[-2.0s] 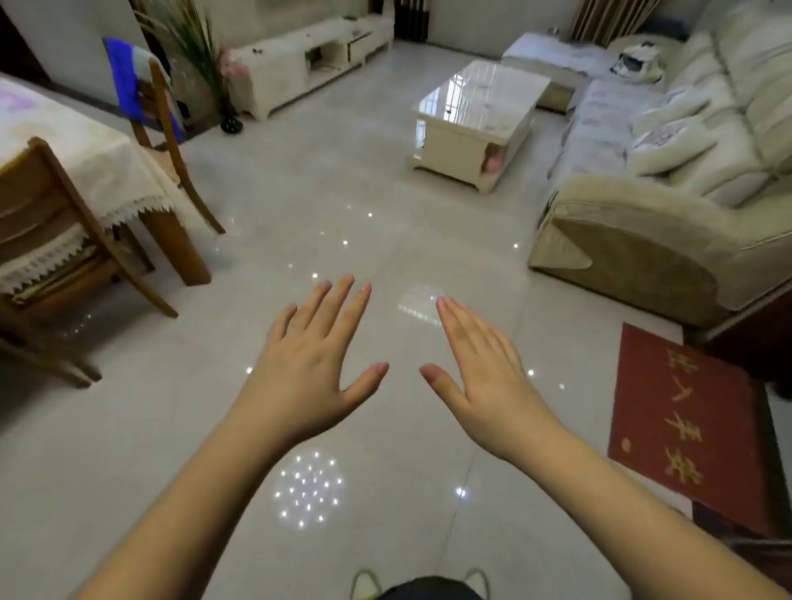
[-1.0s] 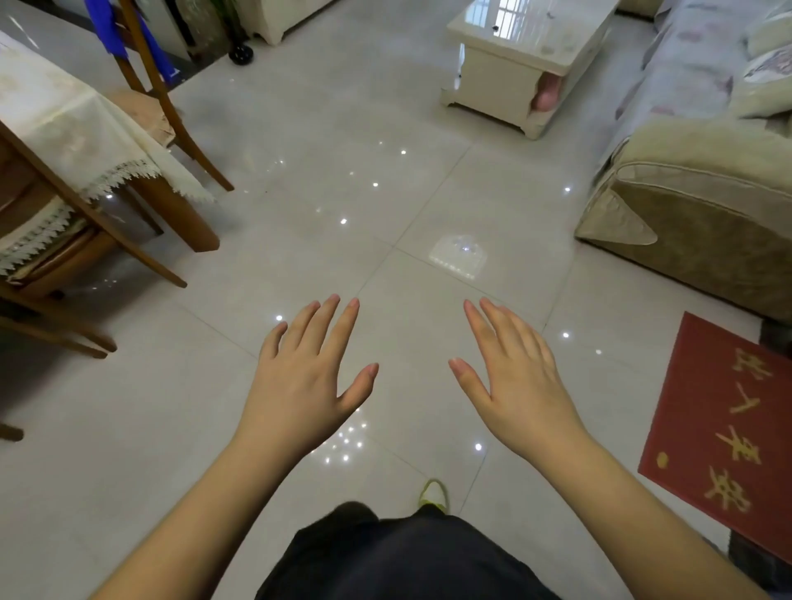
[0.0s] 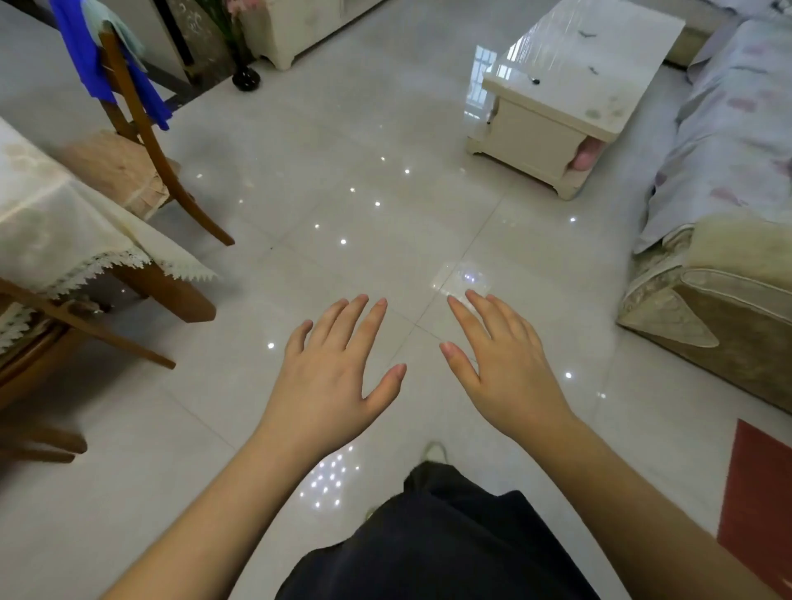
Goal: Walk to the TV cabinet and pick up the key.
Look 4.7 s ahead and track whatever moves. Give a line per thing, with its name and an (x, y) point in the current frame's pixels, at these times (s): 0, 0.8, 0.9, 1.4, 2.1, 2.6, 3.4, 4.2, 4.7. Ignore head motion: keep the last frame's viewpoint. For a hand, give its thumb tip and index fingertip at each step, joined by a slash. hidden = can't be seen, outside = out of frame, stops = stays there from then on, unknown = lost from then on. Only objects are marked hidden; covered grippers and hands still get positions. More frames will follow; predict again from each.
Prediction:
left hand: (398, 363)/(376, 303) (410, 96)/(390, 79) (400, 80)/(381, 64) outside outside outside outside outside outside
right hand: (448, 342)/(455, 298) (449, 94)/(447, 87) (436, 79)/(436, 73) outside outside outside outside outside outside

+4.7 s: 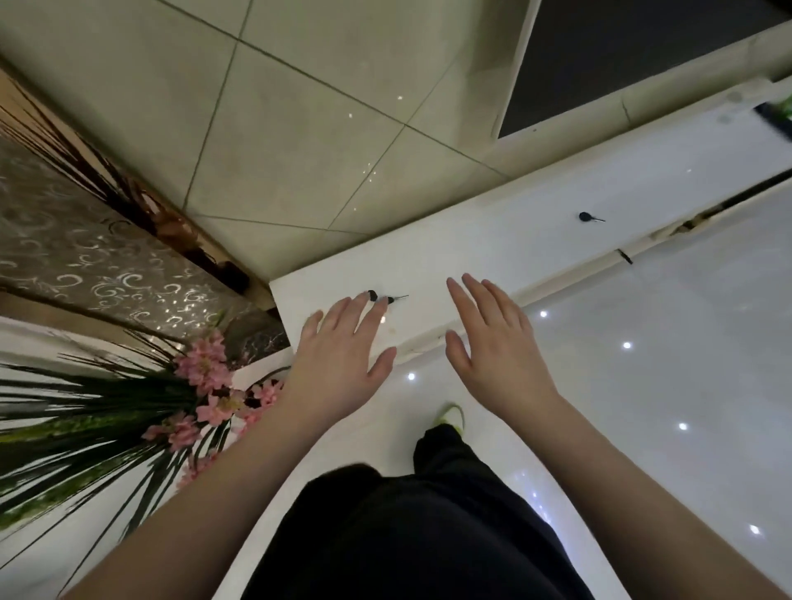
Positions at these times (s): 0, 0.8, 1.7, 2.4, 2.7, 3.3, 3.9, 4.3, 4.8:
bunch of black-headed keys on a wire ring: (382, 298) (382, 298) (387, 271) (422, 246) (450, 253) (603, 231) (660, 174) (665, 137) (640, 158)
left hand: (388, 347)/(376, 298) (370, 297)/(371, 302) (382, 279)/(379, 282) (421, 210)/(412, 228) (476, 215)/(459, 234) (634, 209)/(629, 222) (690, 177)/(672, 185) (692, 146)/(680, 145) (649, 160)/(654, 156)
right hand: (454, 332)/(459, 284) (418, 298)/(421, 274) (434, 303)/(440, 282) (477, 276)/(491, 240) (524, 276)/(550, 235) (689, 264)/(727, 222) (738, 204)/(762, 165) (723, 164)/(732, 136) (661, 195)/(658, 183)

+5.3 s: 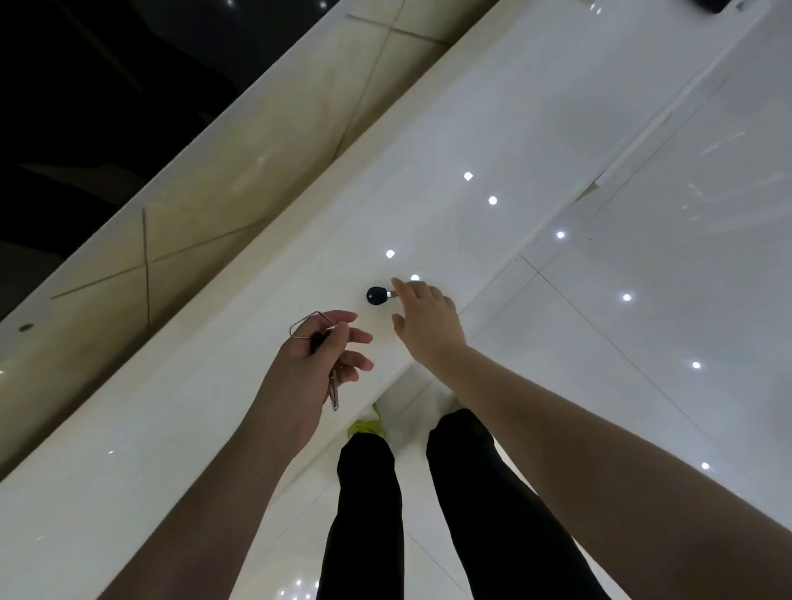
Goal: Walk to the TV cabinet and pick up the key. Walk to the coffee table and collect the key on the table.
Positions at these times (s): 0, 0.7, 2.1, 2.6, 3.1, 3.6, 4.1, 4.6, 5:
bunch of black-headed keys on a wire ring: (319, 343) (307, 361) hidden hidden hidden hidden hidden hidden hidden
left hand: (341, 327)/(358, 320) (329, 352)/(347, 343) unknown

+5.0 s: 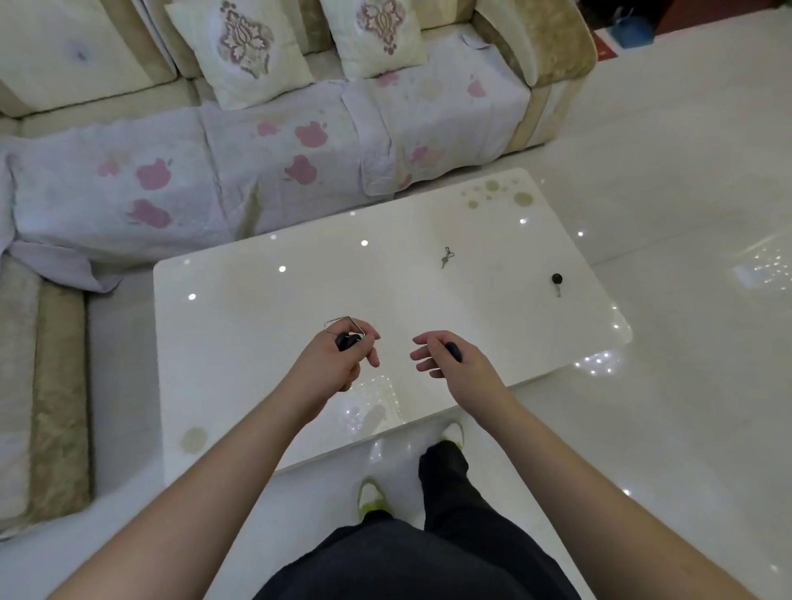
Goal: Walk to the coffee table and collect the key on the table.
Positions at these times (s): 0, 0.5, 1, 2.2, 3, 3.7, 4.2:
bunch of black-headed keys on a wire ring: (346, 339) (371, 307) (362, 331) (367, 307) (391, 231) (425, 240) (424, 253)
single black-headed key: (453, 351) (457, 293) (436, 311) (431, 314) (467, 254) (474, 254) (459, 254)
brass key with green tag: (361, 329) (361, 329) (361, 329) (387, 313) (400, 233) (431, 241) (429, 253)
left hand: (370, 337)/(376, 339) (390, 302)/(389, 317) (364, 330)/(362, 335) (378, 302)/(380, 308) (418, 230)/(409, 223) (441, 236)/(439, 232) (436, 248)/(435, 248)
right hand: (433, 338)/(414, 343) (438, 287)/(427, 295) (421, 308)/(412, 311) (418, 309)/(409, 310) (456, 246)/(443, 242) (468, 252)/(460, 251) (452, 252)/(456, 252)

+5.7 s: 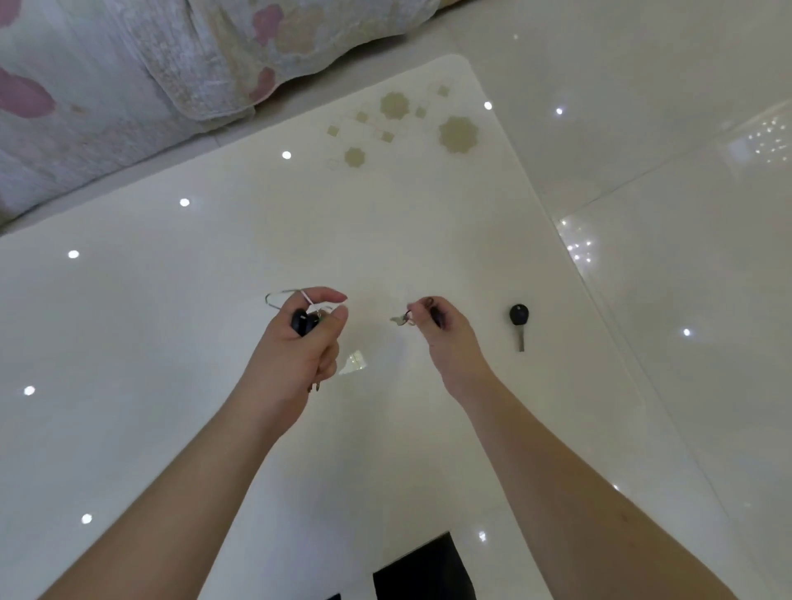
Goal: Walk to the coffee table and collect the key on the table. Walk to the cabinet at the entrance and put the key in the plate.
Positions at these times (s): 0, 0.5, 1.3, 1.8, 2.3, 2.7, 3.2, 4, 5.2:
bunch of black-headed keys on a wire ring: (303, 320) (403, 325) (384, 342) (365, 383) outside hidden hidden hidden hidden
single black-headed key: (437, 317) (545, 329) (525, 327) (501, 389) hidden hidden hidden hidden hidden
brass key with green tag: hidden (420, 324) (401, 343) (384, 384) outside hidden hidden hidden hidden
small silver key with clip: (405, 317) hidden hidden (477, 392) hidden hidden hidden hidden hidden
single black-headed key: (519, 320) (516, 316) (508, 321) (496, 364) (458, 588) hidden hidden hidden hidden
left hand: (341, 309)/(344, 301) (439, 323)/(444, 314) (422, 345)/(431, 330) (405, 385)/(414, 371) outside unknown
right hand: (415, 306)/(407, 310) (530, 310)/(535, 324) (506, 320)/(515, 328) (492, 364)/(504, 379) outside/(408, 563) unknown

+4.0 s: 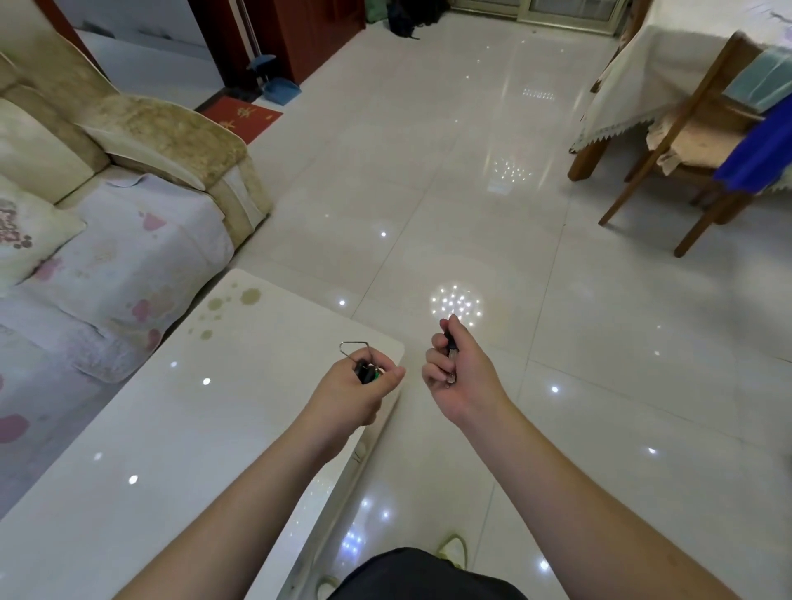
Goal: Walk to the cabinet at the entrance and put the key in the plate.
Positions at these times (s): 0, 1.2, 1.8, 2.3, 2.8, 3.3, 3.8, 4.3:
bunch of black-headed keys on a wire ring: (364, 369) (385, 187) (437, 115) (403, 81) (386, 34) outside outside outside
single black-headed key: (450, 345) (486, 208) (521, 118) (473, 79) (441, 26) outside outside outside
left hand: (401, 370)/(390, 378) (408, 187)/(405, 193) (456, 113)/(452, 118) (419, 79)/(417, 82) (400, 33)/(398, 35) outside outside outside
right hand: (446, 316)/(439, 327) (480, 189)/(470, 201) (509, 110)/(502, 118) (462, 78)/(459, 83) (434, 28)/(432, 32) outside outside outside

